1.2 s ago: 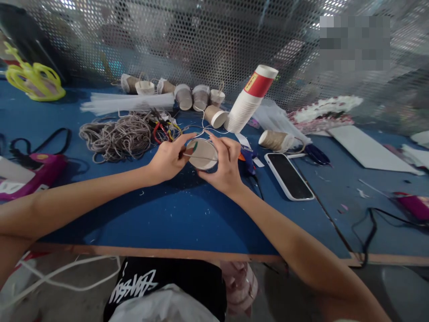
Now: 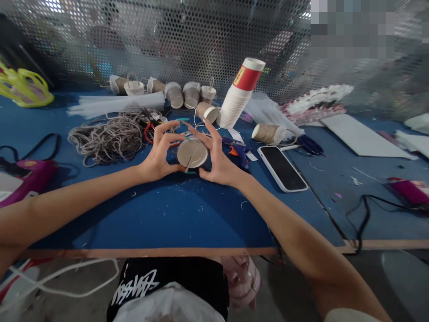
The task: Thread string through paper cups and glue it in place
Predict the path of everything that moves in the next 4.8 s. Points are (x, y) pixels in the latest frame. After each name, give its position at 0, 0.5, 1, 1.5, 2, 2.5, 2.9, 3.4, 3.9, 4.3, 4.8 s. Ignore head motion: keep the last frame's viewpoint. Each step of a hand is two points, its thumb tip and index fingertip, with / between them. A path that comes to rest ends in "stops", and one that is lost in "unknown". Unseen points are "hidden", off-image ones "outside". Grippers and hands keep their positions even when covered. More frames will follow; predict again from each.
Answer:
twine-wrapped paper cup with string handle: (192, 154) (186, 145) (189, 146) (189, 149) (190, 148) (190, 149) (189, 150) (189, 149) (189, 148) stops
left hand: (189, 170)/(187, 138) (187, 159)/(186, 123) (187, 162)/(197, 135) (184, 169)/(194, 138) (185, 164)/(195, 135) (186, 162)/(198, 140) (185, 163)/(197, 142) (185, 162)/(197, 138) (181, 168)/(189, 141) (181, 185)/(192, 164) (194, 203)/(197, 166)
right hand: (197, 166)/(204, 119) (203, 153)/(197, 130) (197, 173)/(205, 164) (187, 169)/(196, 166) (190, 167)/(195, 167) (190, 167)/(197, 167) (196, 167)/(188, 161) (197, 167)/(191, 169) (197, 166)/(196, 172) (197, 166)/(198, 172) (196, 166)/(193, 171)

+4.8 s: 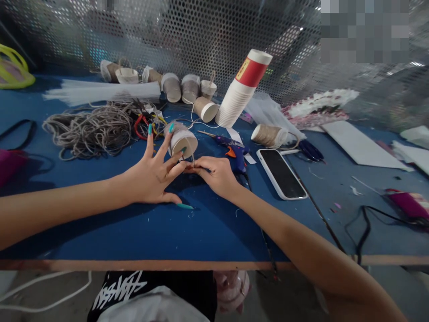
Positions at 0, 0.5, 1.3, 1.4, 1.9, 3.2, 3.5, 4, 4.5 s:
blue hot glue gun: (234, 149) (234, 149) (234, 149) (234, 149) (234, 149) (238, 146) (244, 131) (260, 138) (229, 154)
left hand: (184, 207)/(190, 165) (191, 205)/(195, 154) (192, 198)/(195, 148) (192, 198)/(195, 148) (188, 192)/(192, 148) (175, 172)/(185, 145) (176, 174)/(181, 145) (176, 169)/(175, 156) (181, 175)/(176, 158)
right hand: (189, 165)/(185, 171) (191, 163)/(191, 173) (191, 159)/(188, 170) (190, 159)/(188, 170) (184, 177)/(186, 167) (229, 153)/(237, 162) (236, 146)/(245, 143) (236, 150)/(260, 139) (220, 165)/(235, 167)

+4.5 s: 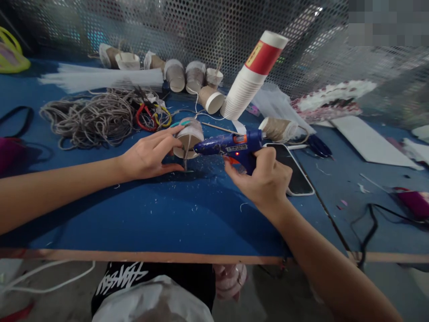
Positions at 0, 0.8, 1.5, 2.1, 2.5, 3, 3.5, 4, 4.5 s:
blue hot glue gun: (236, 148) (221, 154) (222, 154) (222, 156) (222, 158) (222, 158) (222, 155) (223, 152) (224, 152)
left hand: (185, 168)/(180, 150) (183, 165)/(163, 166) (183, 166)/(165, 163) stops
right hand: (226, 158)/(241, 161) (225, 160)/(231, 177) (228, 161)/(231, 180) (232, 164)/(235, 186) (233, 165)/(237, 188) (233, 165)/(238, 188) (232, 162)/(236, 185) (222, 160)/(235, 173) (225, 160)/(236, 173)

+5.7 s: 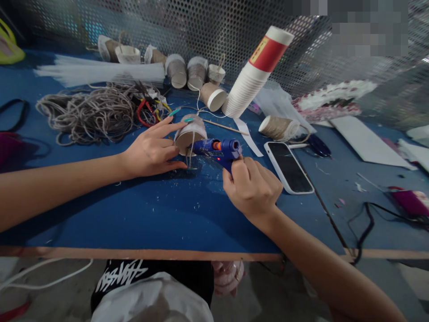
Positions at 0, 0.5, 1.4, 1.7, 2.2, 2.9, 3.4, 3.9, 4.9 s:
right hand: (232, 160)/(231, 173) (229, 159)/(237, 171) (229, 161)/(235, 173) (232, 161)/(234, 172) (237, 163)/(234, 173) (235, 161)/(238, 172) (231, 160)/(237, 167) (240, 164)/(235, 170) (221, 159)/(235, 164)

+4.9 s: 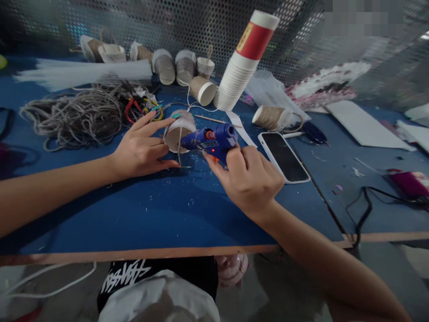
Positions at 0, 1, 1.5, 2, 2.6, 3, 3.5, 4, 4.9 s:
right hand: (212, 153)/(226, 157) (222, 152)/(225, 161) (214, 149)/(227, 159) (224, 151)/(224, 159) (209, 153)/(226, 158) (216, 153)/(225, 157) (224, 152)/(222, 158) (223, 153)/(225, 158) (219, 152)/(226, 155)

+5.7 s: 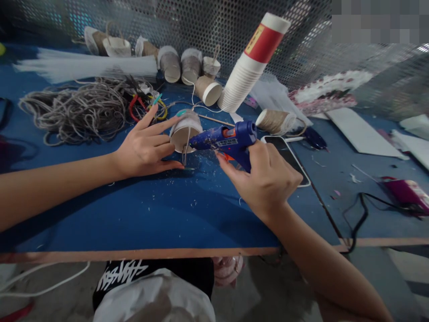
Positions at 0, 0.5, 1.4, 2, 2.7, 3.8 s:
twine-wrapped paper cup with string handle: (186, 131) (197, 134) (192, 132) (194, 132) (187, 128) (194, 138)
blue hot glue gun: (229, 141) (249, 138) (232, 138) (230, 149) (233, 145) (244, 136)
left hand: (184, 165)/(163, 156) (184, 165)/(161, 155) (175, 141)/(177, 107) (178, 143)/(191, 110) (171, 134)/(177, 103) (178, 131)/(173, 138)
right hand: (223, 151)/(238, 143) (246, 151)/(256, 146) (231, 152)/(240, 146) (234, 161)/(243, 155) (234, 153)/(239, 149) (226, 145)/(252, 119)

